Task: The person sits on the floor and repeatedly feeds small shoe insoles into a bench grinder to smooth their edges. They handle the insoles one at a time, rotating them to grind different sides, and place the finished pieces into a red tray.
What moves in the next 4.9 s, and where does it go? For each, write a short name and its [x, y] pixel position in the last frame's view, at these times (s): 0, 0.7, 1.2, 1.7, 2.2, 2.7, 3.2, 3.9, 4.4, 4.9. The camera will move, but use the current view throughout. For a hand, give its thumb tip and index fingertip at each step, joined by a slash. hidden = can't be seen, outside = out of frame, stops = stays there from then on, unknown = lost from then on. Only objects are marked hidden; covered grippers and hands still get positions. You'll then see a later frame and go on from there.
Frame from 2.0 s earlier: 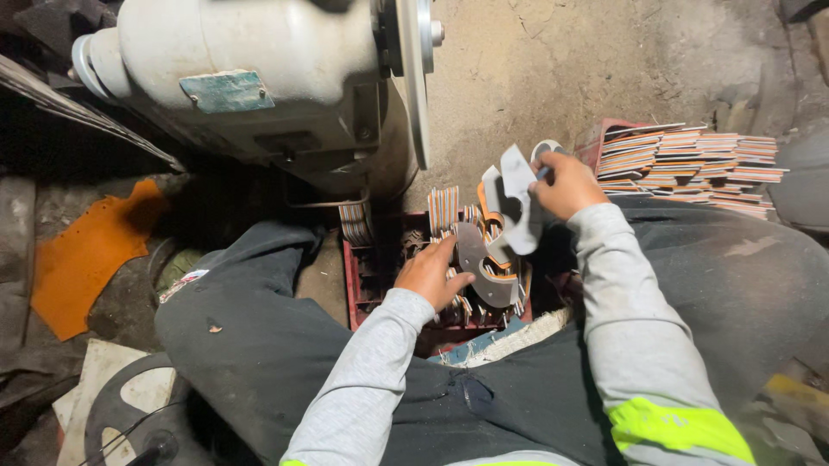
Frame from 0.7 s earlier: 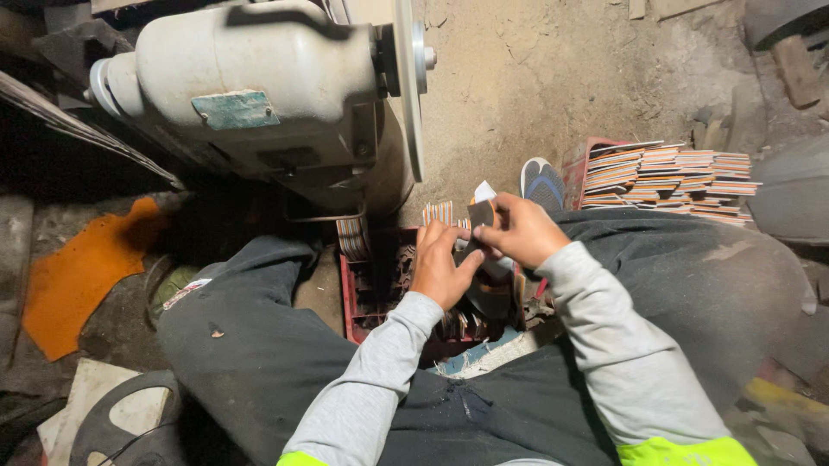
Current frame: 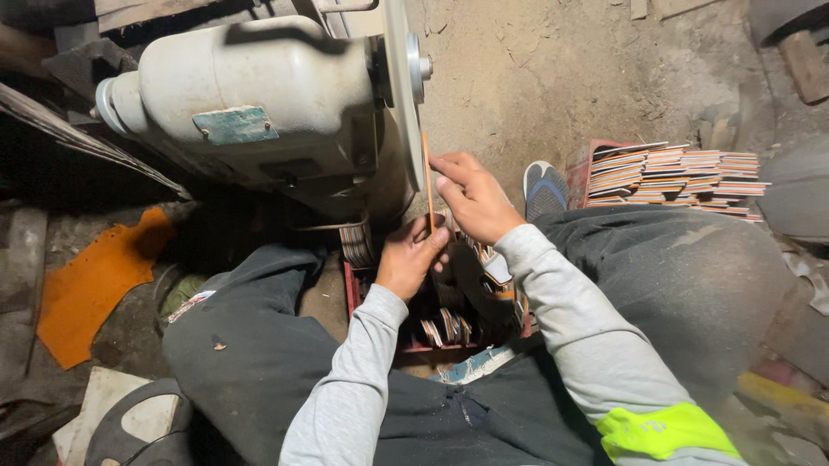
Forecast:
orange curved insole with dark smudges: [429, 188] [439, 227] [428, 192] [429, 176] [445, 210] [423, 166] [442, 205] [430, 213] [456, 238] [449, 199]
left hand: [445, 233]/[448, 225] [446, 268]/[435, 237] [447, 248]/[447, 227] [443, 225]/[450, 222] [458, 272]/[450, 239] [437, 218]/[440, 207] [453, 261]/[442, 234] [453, 269]/[447, 250] [477, 291]/[448, 264] [466, 260]/[447, 216]
right hand: [444, 183]/[431, 159] [469, 216]/[453, 212] [448, 196]/[425, 168] [448, 186]/[429, 154] [479, 210]/[451, 185] [446, 179]/[424, 138] [472, 203]/[448, 180] [460, 224]/[429, 186] [484, 245]/[468, 208] [484, 169]/[463, 174]

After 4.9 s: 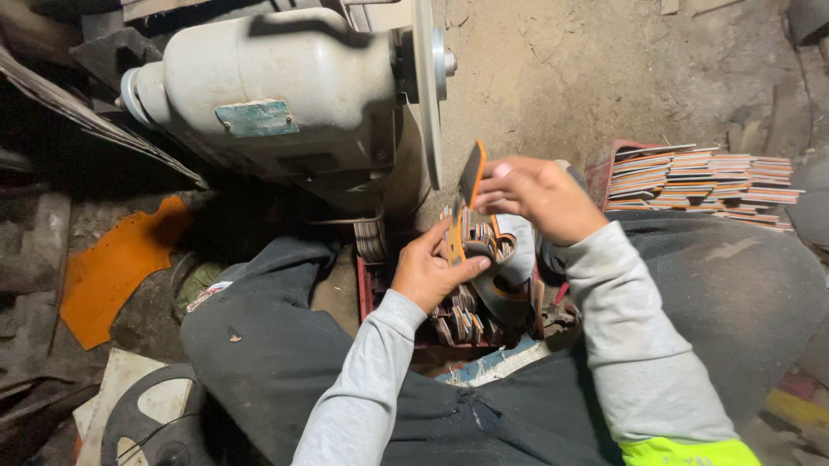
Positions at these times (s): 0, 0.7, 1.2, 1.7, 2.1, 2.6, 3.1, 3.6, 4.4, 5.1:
orange curved insole with dark smudges: [466, 201] [437, 190] [444, 187] [453, 232] [445, 168] [453, 217] [440, 179] [480, 223] [442, 172] [452, 186]
left hand: [481, 263]/[463, 217] [462, 254]/[456, 233] [473, 242]/[468, 218] [474, 288]/[451, 256] [467, 227]/[461, 212] [473, 271]/[452, 238] [468, 238]/[456, 217] [487, 280]/[464, 229] [454, 229]/[454, 207] [459, 249]/[453, 219]
right hand: [504, 171]/[481, 176] [471, 207]/[444, 175] [469, 186]/[452, 164] [487, 235]/[462, 221] [473, 178]/[446, 152] [485, 211]/[460, 198] [477, 191]/[447, 164] [494, 219]/[476, 201] [471, 183]/[446, 154] [477, 197]/[458, 174]

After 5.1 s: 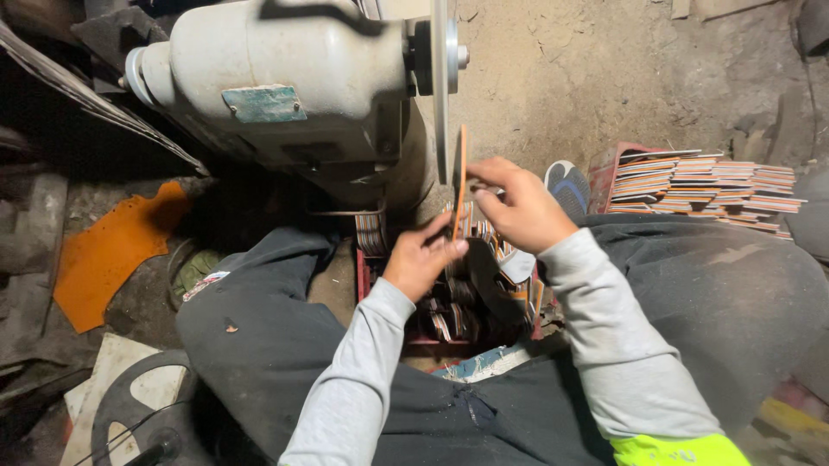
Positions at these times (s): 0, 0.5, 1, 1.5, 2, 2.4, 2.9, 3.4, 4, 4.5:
orange curved insole with dark smudges: [460, 184] [446, 209] [452, 162] [447, 193] [470, 232] [476, 226] [443, 174] [455, 214] [447, 187] [454, 187]
left hand: [464, 247]/[458, 217] [456, 276]/[454, 244] [459, 226]/[459, 202] [462, 267]/[462, 241] [476, 276]/[452, 234] [466, 266]/[449, 214] [446, 213]/[452, 200] [457, 262]/[456, 233] [453, 237]/[463, 223] [458, 234]/[465, 221]
right hand: [486, 195]/[467, 171] [476, 225]/[454, 197] [472, 180]/[456, 146] [478, 217]/[453, 180] [505, 246]/[491, 219] [508, 196]/[502, 189] [478, 181]/[444, 143] [488, 221]/[459, 207] [483, 194]/[452, 169] [475, 184]/[461, 166]

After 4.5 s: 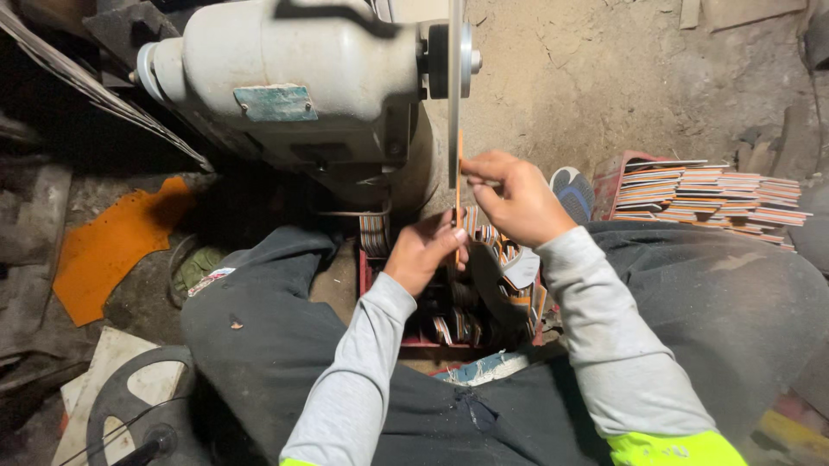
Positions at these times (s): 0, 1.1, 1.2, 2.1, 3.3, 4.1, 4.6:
orange curved insole with dark smudges: [459, 189] [456, 213] [454, 224] [473, 185] [466, 211] [451, 173] [471, 236]
left hand: [462, 235]/[469, 223] [457, 241]/[464, 238] [459, 261]/[463, 249] [482, 242]/[473, 213] [438, 265]/[437, 224] [461, 239]/[459, 209] [468, 292]/[457, 257]
right hand: [480, 186]/[467, 168] [482, 194]/[463, 172] [486, 215]/[462, 199] [485, 197]/[482, 186] [501, 235]/[477, 213] [477, 186]/[453, 147] [493, 249]/[479, 222]

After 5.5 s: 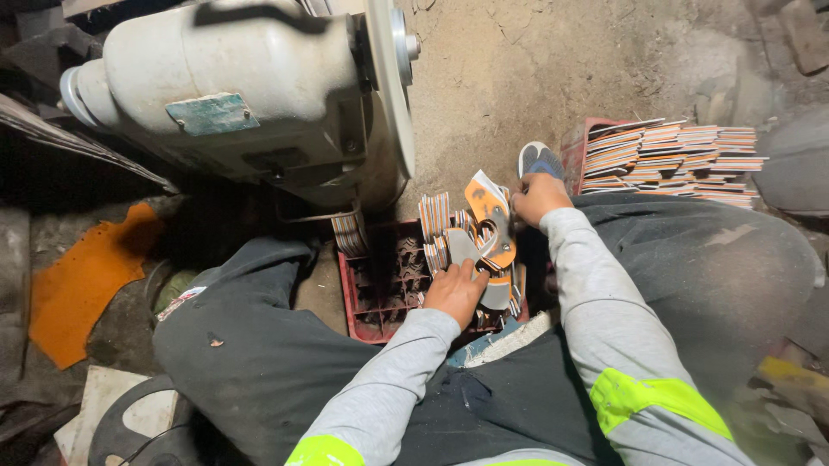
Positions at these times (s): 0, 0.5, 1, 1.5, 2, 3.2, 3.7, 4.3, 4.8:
gray curved insole: [461, 249] [462, 249] [470, 243] [455, 247] [444, 244] [439, 193] [404, 167] [419, 181] [407, 175]
left hand: [471, 291]/[483, 276] [471, 292]/[480, 281] [478, 272]/[460, 255] [456, 268]/[443, 259] [422, 283]/[410, 241] [451, 251]/[444, 226] [427, 227]/[426, 204] [437, 241]/[428, 207] [432, 234]/[426, 207]
right hand: [515, 194]/[521, 184] [521, 193]/[523, 191] [485, 205]/[493, 199] [464, 230]/[461, 208] [475, 217]/[471, 205] [456, 161]/[443, 145] [434, 169]/[406, 143] [437, 182]/[420, 156] [434, 176]/[408, 147]

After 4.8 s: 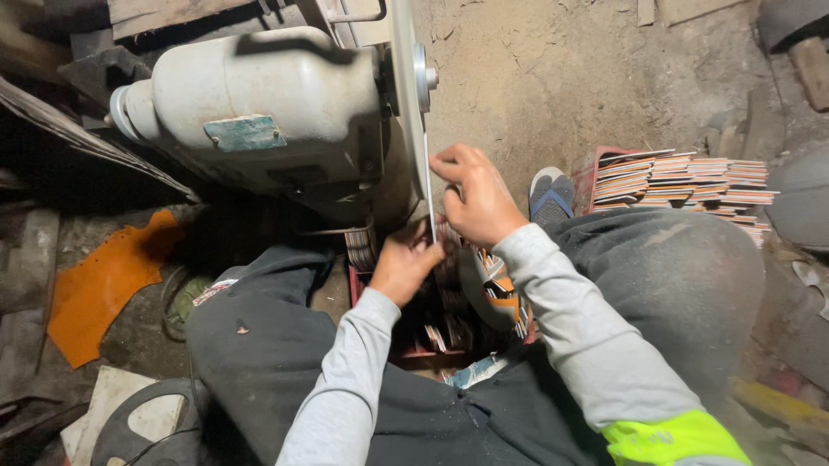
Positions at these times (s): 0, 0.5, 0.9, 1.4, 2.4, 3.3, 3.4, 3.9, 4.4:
gray curved insole: [429, 188] [436, 174] [431, 188] [437, 175] [469, 241] [430, 179] [429, 193] [433, 185] [430, 203]
left hand: [450, 246]/[445, 220] [450, 229]/[447, 208] [449, 253]/[451, 238] [451, 232]/[452, 214] [460, 297]/[432, 226] [457, 234]/[449, 221] [461, 253]/[452, 235] [465, 242]/[454, 224] [461, 258]/[447, 241]
right hand: [455, 190]/[432, 161] [460, 178]/[439, 139] [459, 204]/[437, 162] [462, 191]/[439, 150] [493, 237]/[481, 215] [465, 192]/[433, 158] [468, 200]/[436, 172] [454, 184]/[439, 168] [461, 204]/[436, 183]

